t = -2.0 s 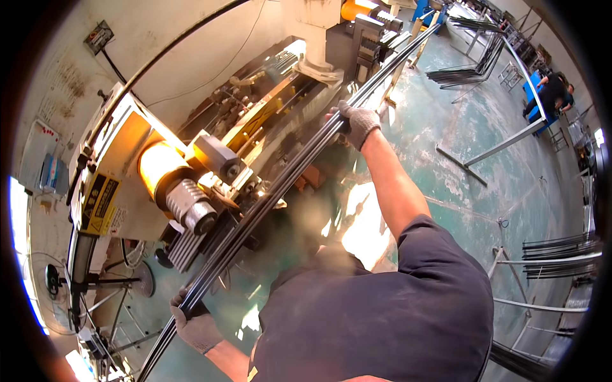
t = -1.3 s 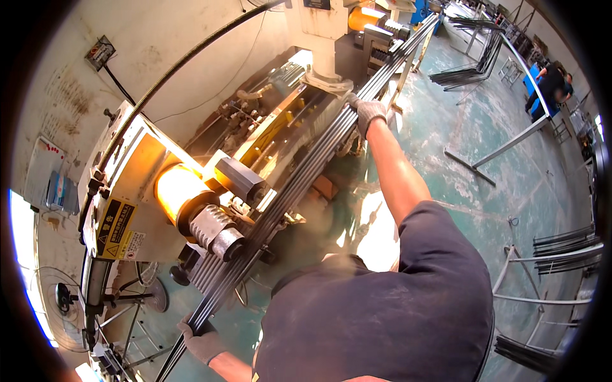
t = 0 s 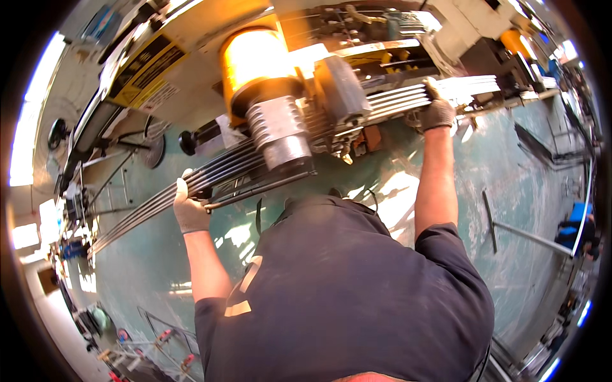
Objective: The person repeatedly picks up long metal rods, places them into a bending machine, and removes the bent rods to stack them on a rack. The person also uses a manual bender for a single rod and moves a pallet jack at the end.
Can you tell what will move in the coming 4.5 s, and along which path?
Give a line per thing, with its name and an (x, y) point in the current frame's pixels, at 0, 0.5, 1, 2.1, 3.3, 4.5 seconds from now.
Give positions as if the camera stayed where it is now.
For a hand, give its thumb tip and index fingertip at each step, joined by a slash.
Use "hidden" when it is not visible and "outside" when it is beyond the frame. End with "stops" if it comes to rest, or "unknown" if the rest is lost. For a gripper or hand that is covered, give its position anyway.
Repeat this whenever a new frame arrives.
bundle of long dark metal rods: (392, 102) (413, 100) (448, 97) (448, 97) (94, 244) (96, 242)
left hand: (179, 179)/(192, 170) (170, 192)/(187, 178) (177, 226)/(189, 217) (109, 273)/(114, 269) (87, 246)/(93, 239) (95, 235)/(102, 234)
right hand: (429, 82)/(427, 77) (463, 84)/(464, 76) (463, 115)/(471, 103) (226, 200)/(228, 205) (189, 252)/(190, 256) (131, 216)/(137, 210)

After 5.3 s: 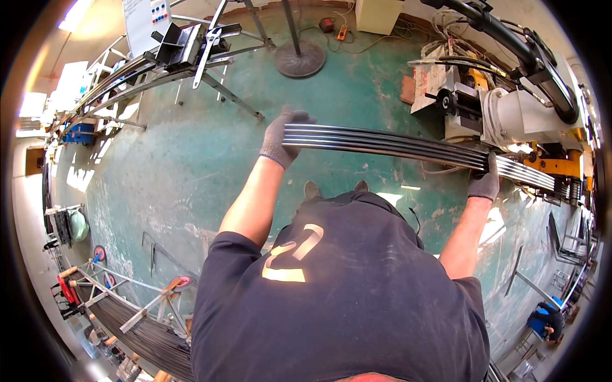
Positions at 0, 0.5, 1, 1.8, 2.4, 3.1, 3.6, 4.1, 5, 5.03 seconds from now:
bundle of long dark metal rods: (534, 177) (535, 175) (546, 186) (564, 170) (564, 170) (564, 170) (564, 170) (564, 170) (578, 194) (578, 194)
left hand: (285, 105)/(305, 115) (286, 104)/(295, 109) (279, 103)/(297, 114) (318, 181)/(313, 187) (454, 195)/(453, 198) (520, 243)/(518, 242) (553, 250)/(551, 249) (578, 236)/(577, 235) (589, 200)/(588, 199) (589, 200)/(588, 200)
right hand: (492, 155)/(490, 151) (482, 155)/(481, 152) (485, 152)/(479, 150) (451, 247)/(448, 243) (503, 268)/(498, 265) (448, 298)/(446, 296) (540, 274)/(539, 274) (532, 270)/(531, 271) (587, 211)/(585, 210) (587, 210)/(586, 210)

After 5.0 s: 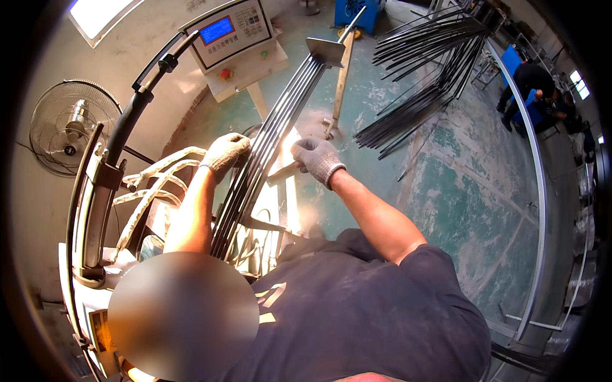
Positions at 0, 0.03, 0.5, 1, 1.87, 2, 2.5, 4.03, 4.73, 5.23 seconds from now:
bundle of long dark metal rods: (229, 229) (228, 227) (242, 198) (246, 192) (187, 363) (187, 380) outside stops
left hand: (249, 140)/(251, 146) (251, 139)/(253, 145) (267, 135)/(266, 143) (263, 142)/(266, 144) (259, 294)/(256, 292) (281, 326)/(278, 323) (279, 360)/(277, 357) outside outside outside
right hand: (293, 147)/(296, 151) (292, 144)/(294, 147) (263, 113)/(268, 110) (261, 118)/(272, 118) (260, 99)/(267, 94) (252, 121)/(257, 116) (273, 277)/(279, 267) (255, 372)/(262, 369) outside outside

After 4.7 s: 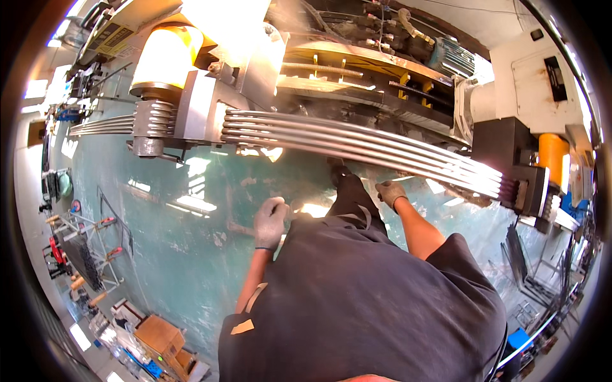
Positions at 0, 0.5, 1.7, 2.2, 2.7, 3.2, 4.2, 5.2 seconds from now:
bundle of long dark metal rods: (368, 145) (368, 145) (390, 140) (369, 160) (395, 127) (402, 125) (396, 128) (367, 149)
left hand: (282, 204)/(283, 204) (261, 216)/(263, 215) (107, 162)/(113, 161) unknown
right hand: (377, 185)/(379, 191) (356, 242)/(359, 249) (469, 133)/(464, 141) (471, 130)/(462, 140) (462, 131)/(461, 121) (462, 131)/(458, 121) (483, 147)/(478, 145) (473, 142)/(467, 138)

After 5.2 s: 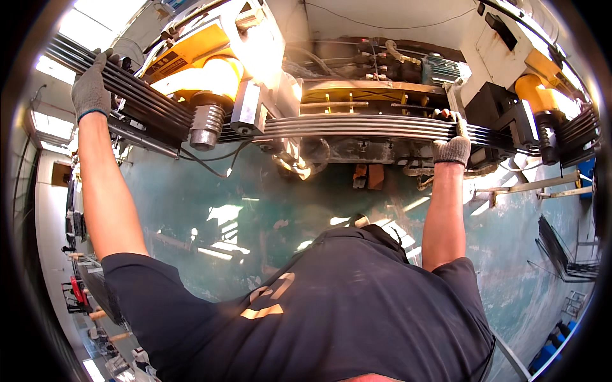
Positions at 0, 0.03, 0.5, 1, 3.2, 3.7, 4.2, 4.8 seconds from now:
bundle of long dark metal rods: (373, 127) (373, 127) (391, 127) (420, 236) outside outside hidden hidden
left hand: (103, 56)/(102, 52) (103, 56)/(102, 52) (96, 82)/(89, 80) (118, 184)/(112, 185) outside outside outside outside
right hand: (460, 114)/(454, 113) (460, 114)/(454, 113) (457, 119)/(457, 119) (473, 220)/(466, 215) unknown

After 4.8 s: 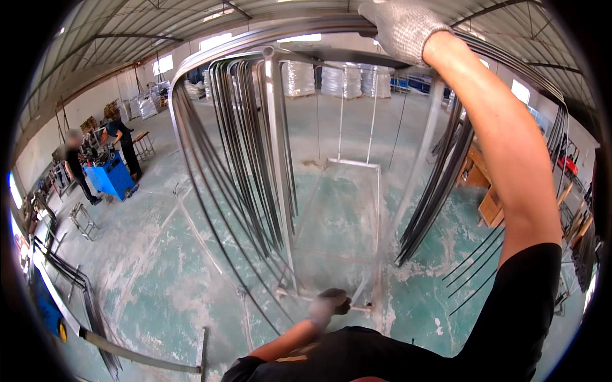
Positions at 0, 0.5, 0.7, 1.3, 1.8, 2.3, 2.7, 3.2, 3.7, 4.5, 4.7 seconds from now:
bundle of long dark metal rods: (359, 23) (339, 37) (345, 39) (353, 55) (347, 51) (347, 51) (347, 51) hidden hidden hidden hidden
small green tape measure: (509, 181) (509, 181) (509, 181) (509, 181) (509, 181) (509, 181) (509, 181) (509, 181) (509, 180) (525, 209) (528, 218)
left hand: (342, 296)/(344, 294) (321, 284)/(321, 279) (318, 285)/(318, 280) (342, 270)/(342, 272) (432, 296)/(430, 299) (477, 273)/(477, 271) (501, 225)/(499, 225) (513, 192)/(511, 192) (509, 180)/(508, 177) (526, 207)/(528, 207) (529, 218)/(532, 218)
right hand: (376, 26)/(377, 19) (335, 43)/(339, 37) (334, 43)/(337, 37) (333, 68)/(334, 59) (467, 215)/(471, 206) (497, 229)/(498, 224) (508, 284)/(509, 288) (510, 273)/(509, 275) (519, 249)/(517, 253) (530, 212)/(527, 217) (532, 216)/(529, 220)

